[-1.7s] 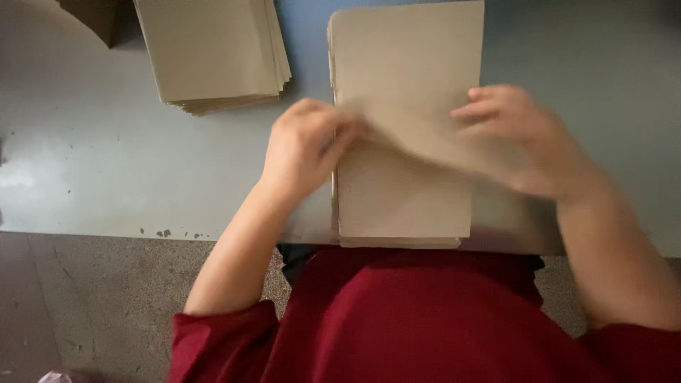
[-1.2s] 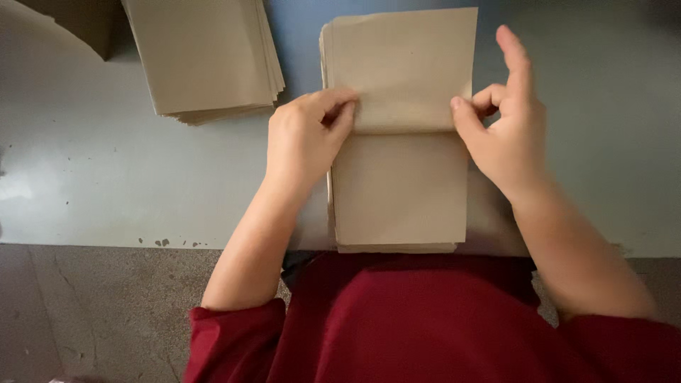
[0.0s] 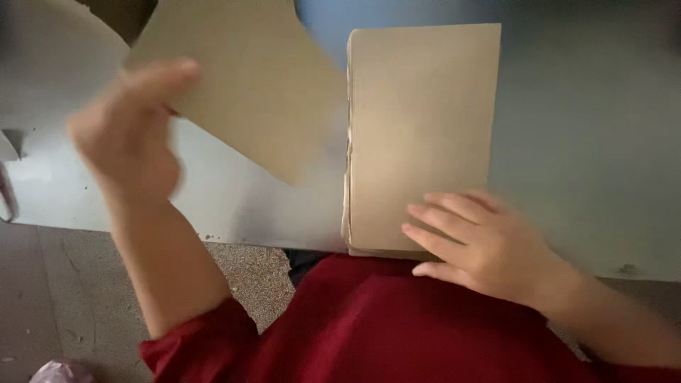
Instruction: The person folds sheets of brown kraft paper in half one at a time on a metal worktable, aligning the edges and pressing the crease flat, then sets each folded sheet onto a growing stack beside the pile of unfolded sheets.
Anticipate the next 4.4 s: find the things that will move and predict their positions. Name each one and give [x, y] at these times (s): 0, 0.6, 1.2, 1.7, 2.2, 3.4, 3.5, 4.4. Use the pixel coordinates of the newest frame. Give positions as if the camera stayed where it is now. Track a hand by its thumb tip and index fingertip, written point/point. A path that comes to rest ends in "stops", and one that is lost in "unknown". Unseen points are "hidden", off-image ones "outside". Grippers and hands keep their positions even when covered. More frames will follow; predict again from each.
brown kraft paper sheet: [255, 90] [237, 61] [237, 61] [237, 61] [237, 61] [237, 61] [237, 61] hidden
brown kraft paper sheet: [421, 136] [421, 137] [421, 79] [426, 83] [425, 75] [268, 147] [264, 149] [254, 123]
left hand: [170, 81]/[195, 73] [305, 138]/[311, 99] [366, 104]/[361, 76] [376, 145]/[373, 94] [364, 134]/[367, 114] [238, 188]/[250, 167] [236, 185]/[247, 156] [249, 162]/[241, 113]
right hand: [429, 263]/[423, 231] [419, 246]/[417, 237] [471, 57]/outside [487, 79]/[528, 7] [399, 138]/[397, 130] [410, 242]/[403, 203] [410, 242]/[403, 203] [415, 250]/[407, 217]

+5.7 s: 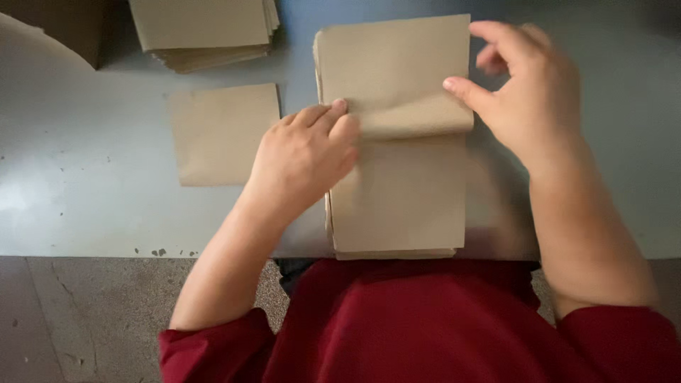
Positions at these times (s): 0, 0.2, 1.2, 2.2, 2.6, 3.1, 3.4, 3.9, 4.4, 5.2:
brown kraft paper sheet: [398, 83] [395, 92] [388, 80] [215, 124] [215, 124] [215, 124] [215, 124] [215, 124] [215, 124] hidden
brown kraft paper sheet: [399, 197] [399, 197] [399, 197] [395, 130] [394, 129] [396, 131] [396, 72] [407, 69] [404, 53] [249, 95]
left hand: [354, 149]/[345, 118] [329, 145]/[331, 127] [316, 159]/[322, 132] [348, 248]/[350, 227] [339, 250]/[347, 232] [338, 167]/[334, 153] [335, 91]/[322, 63] [355, 143]/[363, 118] [345, 144]/[353, 117] [199, 144]/[201, 140]
right hand: [449, 80]/[471, 26] [433, 103]/[424, 91] [485, 150]/[485, 143] [412, 255]/[400, 227] [415, 257]/[399, 228] [466, 165]/[465, 143] [474, 64]/[503, 5] [478, 67]/[497, 12] [382, 133]/[372, 123] [429, 266]/[427, 233]

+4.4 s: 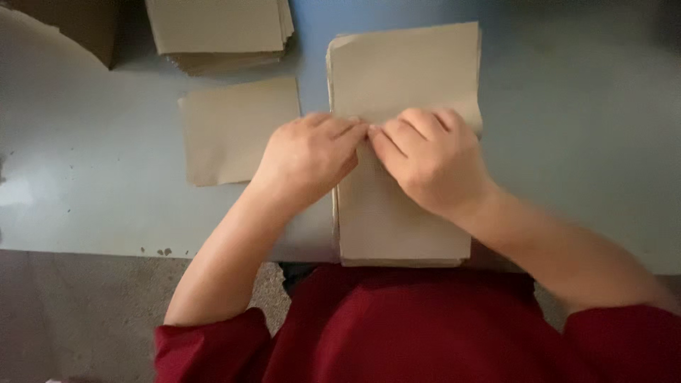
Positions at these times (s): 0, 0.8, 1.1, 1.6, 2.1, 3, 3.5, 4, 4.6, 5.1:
brown kraft paper sheet: [404, 81] [274, 107] [256, 136] [253, 147] [253, 147] [253, 147] [253, 147] [253, 147] hidden hidden
brown kraft paper sheet: [399, 221] [399, 221] [399, 221] [386, 166] [389, 163] [396, 103] [394, 116] [392, 122] [262, 151] [269, 162]
brown kraft paper sheet: hidden hidden hidden hidden hidden [388, 219] [388, 219] [388, 219] [388, 219] [385, 168]
left hand: [353, 150]/[360, 128] [228, 147]/[229, 143] [250, 187]/[237, 173] [359, 264]/[356, 241] [350, 251]/[359, 235] [364, 139]/[354, 119] [352, 152]/[355, 130] [331, 150]/[346, 118] [265, 211]/[242, 175] [362, 264]/[362, 239]
right hand: [385, 143]/[377, 134] [422, 258]/[422, 229] [418, 263]/[410, 232] [412, 260]/[404, 233] [425, 262]/[406, 233] [462, 114]/[481, 71] [376, 149]/[371, 144] [492, 153]/[499, 155] [413, 260]/[403, 235] [420, 266]/[404, 232]

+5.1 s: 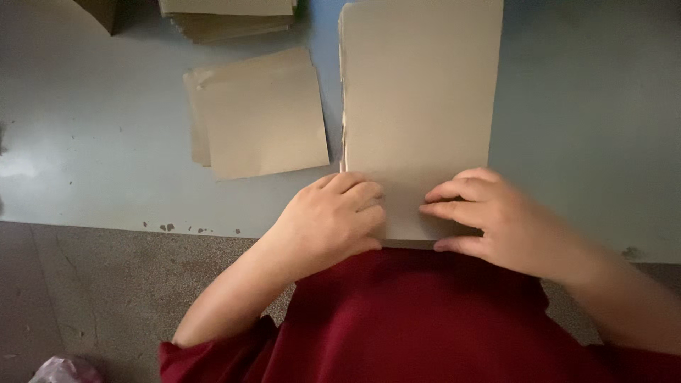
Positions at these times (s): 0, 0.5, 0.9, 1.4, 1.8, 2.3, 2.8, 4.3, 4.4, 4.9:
brown kraft paper sheet: [419, 117] [426, 115] [431, 117] [433, 116] [432, 119] [431, 108] [430, 67] [459, 46] [451, 56] [302, 116]
left hand: [374, 249]/[375, 219] [373, 228]/[377, 217] [373, 234]/[379, 220] [371, 242]/[380, 230] [370, 234]/[378, 225] [373, 205]/[386, 181] [369, 94]/[347, 53] [359, 125]/[384, 88] [357, 124]/[384, 90] [241, 155]/[255, 144]
right hand: [440, 252]/[423, 214] [452, 253]/[426, 214] [457, 248]/[430, 206] [462, 249]/[437, 204] [462, 241]/[436, 203] [456, 224]/[436, 204] [488, 57]/outside [474, 119]/[473, 116] [514, 116]/[519, 118] [441, 249]/[436, 212]

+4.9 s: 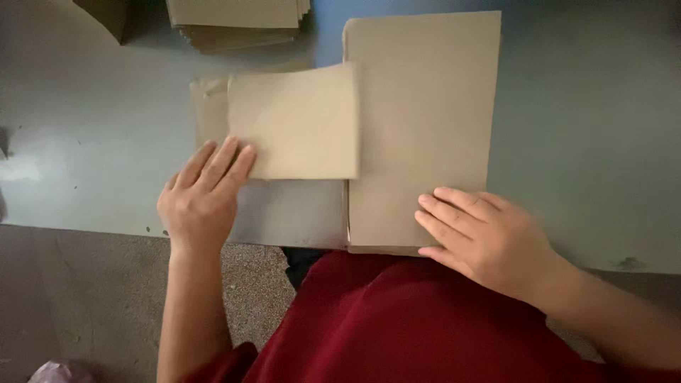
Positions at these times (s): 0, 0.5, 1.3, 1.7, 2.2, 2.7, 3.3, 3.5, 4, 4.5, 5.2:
brown kraft paper sheet: [294, 123] [272, 127] stops
brown kraft paper sheet: [421, 128] [421, 128] [416, 127] [417, 128] [419, 127] [414, 127] [414, 131] [407, 125] [404, 126] [404, 130] [391, 124]
left hand: [237, 160]/[250, 149] [283, 194]/[293, 174] [384, 249]/[379, 216] [379, 248]/[376, 215] [377, 245]/[381, 212] [354, 227]/[362, 205] [370, 223]/[362, 207] [344, 214]/[358, 196] [341, 218]/[352, 205] [363, 244]/[365, 203] [353, 208]/[354, 189]
right hand: [425, 252]/[420, 216] [430, 255]/[418, 214] [433, 249]/[427, 211] [436, 245]/[428, 212] [437, 243]/[436, 231] [437, 225]/[424, 195] [427, 225]/[422, 217] [418, 219]/[418, 211] [416, 221]/[419, 214] [428, 246]/[413, 213] [420, 220]/[415, 205]

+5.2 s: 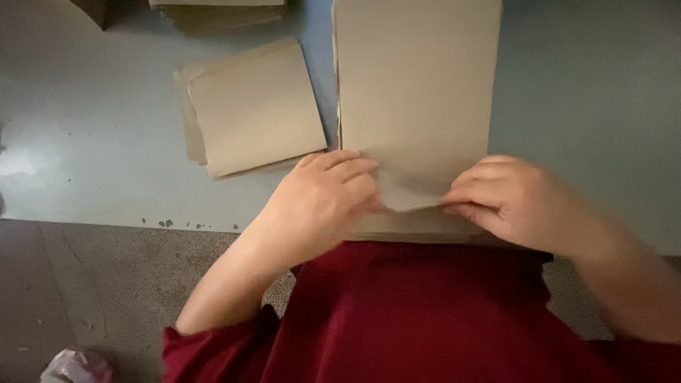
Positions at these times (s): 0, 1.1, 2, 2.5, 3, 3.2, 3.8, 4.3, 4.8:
brown kraft paper sheet: [415, 106] [475, 79] [401, 77] [397, 86] [394, 88] [399, 84] [310, 110] [289, 136] [289, 136]
brown kraft paper sheet: hidden hidden [398, 184] [398, 184] [398, 184] [398, 184] [398, 184] [398, 184] [400, 129]
left hand: [369, 214]/[371, 190] [397, 260]/[400, 217] [357, 95]/[349, 59] [372, 138]/[363, 126] [357, 135]/[365, 117] [357, 137]/[367, 121] [269, 149]/[278, 137] [300, 187]/[304, 169] [364, 208]/[366, 198]
right hand: [452, 225]/[445, 207] [539, 277]/[547, 268] [445, 91]/[481, 28] [436, 104]/[464, 48] [380, 132]/[374, 126] [393, 134]/[390, 131] [410, 226]/[409, 197] [411, 224]/[397, 196] [423, 223]/[404, 194]

